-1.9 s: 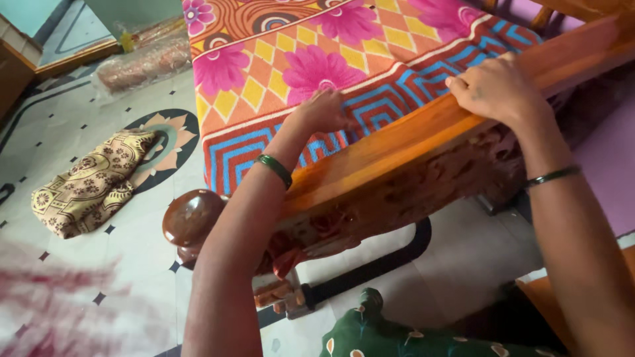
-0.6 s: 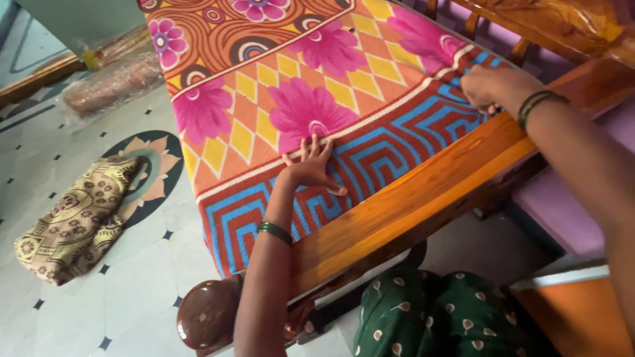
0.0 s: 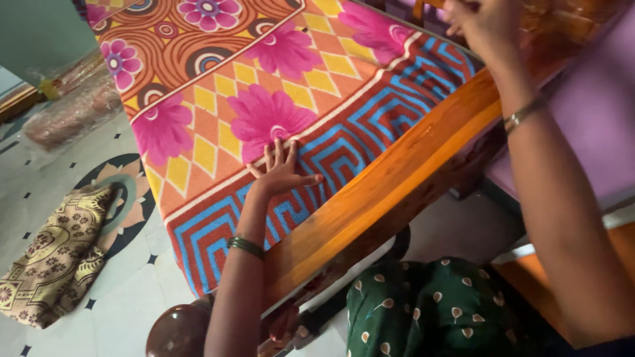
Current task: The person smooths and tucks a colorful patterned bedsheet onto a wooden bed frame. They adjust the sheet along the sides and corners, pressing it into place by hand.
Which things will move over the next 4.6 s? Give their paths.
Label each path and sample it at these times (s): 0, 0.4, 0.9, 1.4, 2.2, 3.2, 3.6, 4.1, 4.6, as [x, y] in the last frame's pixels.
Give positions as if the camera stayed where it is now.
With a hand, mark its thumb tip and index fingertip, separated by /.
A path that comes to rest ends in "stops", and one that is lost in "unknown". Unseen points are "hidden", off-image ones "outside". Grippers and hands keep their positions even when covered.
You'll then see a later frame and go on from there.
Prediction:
colorful floral patterned bedsheet: [268, 104] [267, 108] [263, 116] [262, 110] [254, 107] [265, 110] [258, 109] [259, 112] [262, 117]
left hand: [322, 182]/[294, 141] [322, 186]/[292, 141] [312, 186]/[305, 160] [309, 174]/[306, 151] [330, 157]/[312, 147] [374, 151]/[373, 138] [377, 162]/[372, 120] [378, 165]/[372, 121] [379, 168]/[374, 124]
right hand: [450, 3]/[449, 10] [575, 89]/[577, 93] [514, 108]/[508, 103] [500, 151]/[517, 141] [509, 129]/[515, 121] [506, 103]/[492, 100] [491, 153]/[493, 135] [502, 149]/[500, 138] [489, 151]/[488, 141]

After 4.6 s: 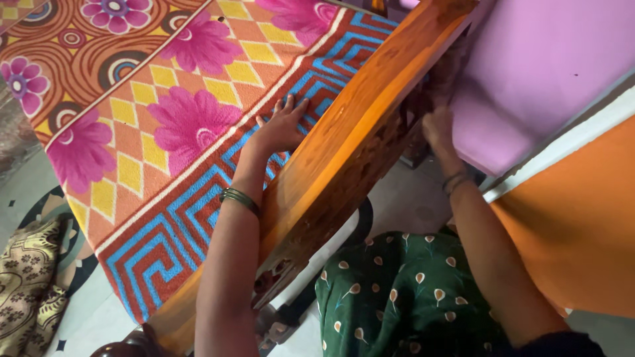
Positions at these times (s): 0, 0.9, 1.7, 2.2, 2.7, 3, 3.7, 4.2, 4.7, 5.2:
colorful floral patterned bedsheet: [190, 107] [200, 121] [195, 157] [206, 166] [203, 163] [199, 158] [198, 143] [194, 145] [205, 142] [210, 149]
left hand: [319, 140]/[308, 97] [303, 138]/[315, 120] [318, 149]/[304, 162] [327, 168]/[313, 159] [324, 164]/[306, 157] [326, 169]/[310, 165] [324, 169]/[309, 165] [323, 169]/[306, 167] [329, 167]/[312, 166] [333, 164]/[317, 159]
right hand: [423, 109]/[421, 99] [399, 154]/[399, 145] [379, 188]/[382, 173] [388, 194]/[384, 174] [385, 202]/[379, 175] [382, 203]/[378, 175] [380, 195]/[376, 167] [372, 196]/[371, 165] [378, 200]/[377, 169] [384, 205]/[379, 183]

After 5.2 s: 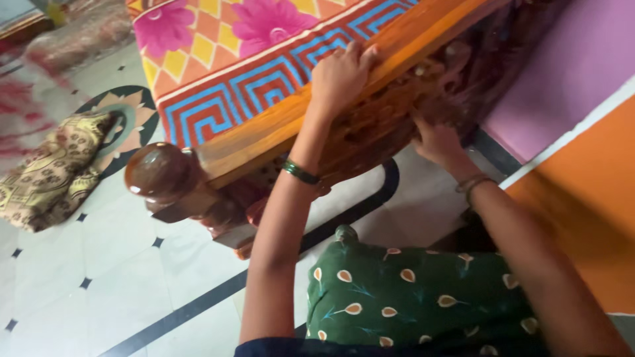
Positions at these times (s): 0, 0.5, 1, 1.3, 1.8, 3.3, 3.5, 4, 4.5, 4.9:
colorful floral patterned bedsheet: [268, 38] [274, 33] [279, 31] [275, 32] [270, 33] [255, 41] stops
left hand: [373, 48]/[360, 49] [385, 83]/[364, 35] [365, 73]/[359, 45] [363, 69]/[357, 47] [325, 148]/[329, 129] [303, 163]/[304, 145] [293, 164]/[286, 148] [284, 166]/[287, 150] [284, 165]/[287, 152] [290, 162]/[285, 152]
right hand: [412, 134]/[412, 110] [367, 148]/[357, 124] [367, 149]/[356, 128] [362, 147]/[353, 129] [357, 141]/[346, 129] [346, 141]/[335, 122] [346, 141]/[336, 124] [338, 135]/[337, 113] [324, 145]/[333, 112] [322, 142]/[334, 116]

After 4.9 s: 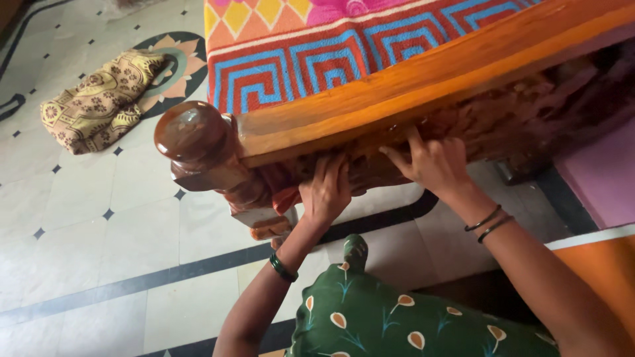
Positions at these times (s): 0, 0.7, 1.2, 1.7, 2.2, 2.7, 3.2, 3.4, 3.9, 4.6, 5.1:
colorful floral patterned bedsheet: [342, 25] [347, 3] [348, 16] [359, 0] [352, 4] [350, 9] [348, 17] [354, 15] [351, 10] outside [351, 5]
left hand: [343, 166]/[341, 154] [344, 169]/[343, 150] [351, 161]/[356, 154] [376, 101]/[356, 79] [385, 104]/[352, 77] [379, 96]/[354, 84] [374, 94]/[352, 81] [374, 94]/[352, 80] [371, 93]/[350, 78] [368, 86]/[348, 76] [370, 88]/[349, 75]
right hand: [385, 152]/[405, 126] [396, 158]/[411, 119] [409, 149]/[416, 146] [416, 145]/[415, 117] [412, 151]/[404, 124] [409, 150]/[406, 120] [420, 158]/[409, 132] [418, 158]/[409, 134] [419, 142]/[408, 131] [418, 147]/[409, 130] [412, 137]/[408, 126]

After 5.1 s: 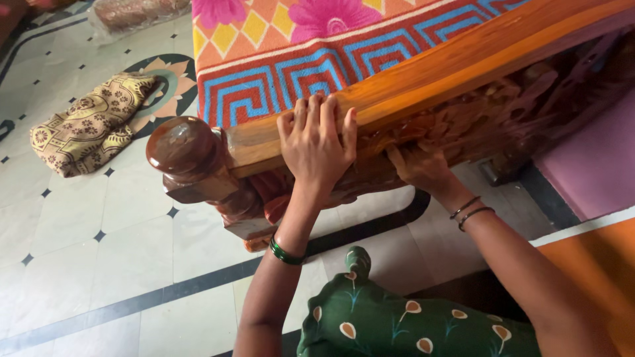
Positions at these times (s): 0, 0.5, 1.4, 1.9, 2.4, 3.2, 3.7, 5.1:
colorful floral patterned bedsheet: [329, 35] [328, 38] [332, 42] [317, 49] [317, 52] [324, 44] [334, 34] [335, 33]
left hand: [351, 109]/[332, 98] [354, 109]/[334, 96] [358, 110]/[338, 96] [321, 181]/[322, 169] [323, 188]/[324, 173] [326, 188]/[323, 169] [329, 198]/[329, 186] [439, 114]/[437, 73]
right hand: [393, 150]/[389, 141] [396, 156]/[388, 145] [393, 165]/[388, 147] [393, 163]/[383, 149] [400, 165]/[390, 156] [403, 166]/[391, 151] [406, 169]/[395, 155] [532, 124]/[552, 98]

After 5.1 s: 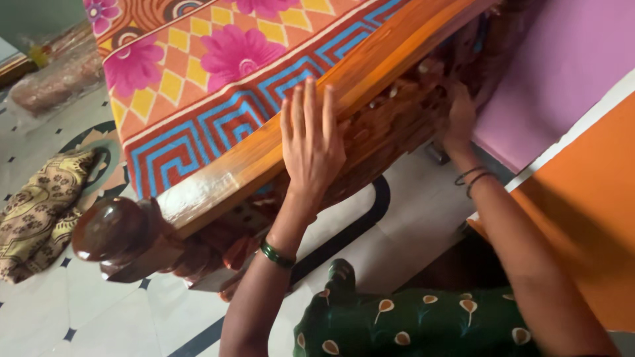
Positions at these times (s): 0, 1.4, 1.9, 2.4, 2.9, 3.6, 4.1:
colorful floral patterned bedsheet: [238, 61] [234, 27] [243, 28] [242, 27] [234, 40] [241, 39] [246, 25]
left hand: [341, 122]/[325, 89] [347, 96]/[318, 62] [355, 84]/[335, 60] [334, 91]/[333, 52] [301, 100]/[299, 66] [240, 162]/[239, 156] [287, 115]/[284, 78]
right hand: [435, 106]/[443, 82] [469, 61]/[470, 34] [477, 39]/[479, 33] [474, 29]/[464, 30] [362, 45]/[361, 8] [401, 26]/[403, 22] [411, 0]/[411, 2]

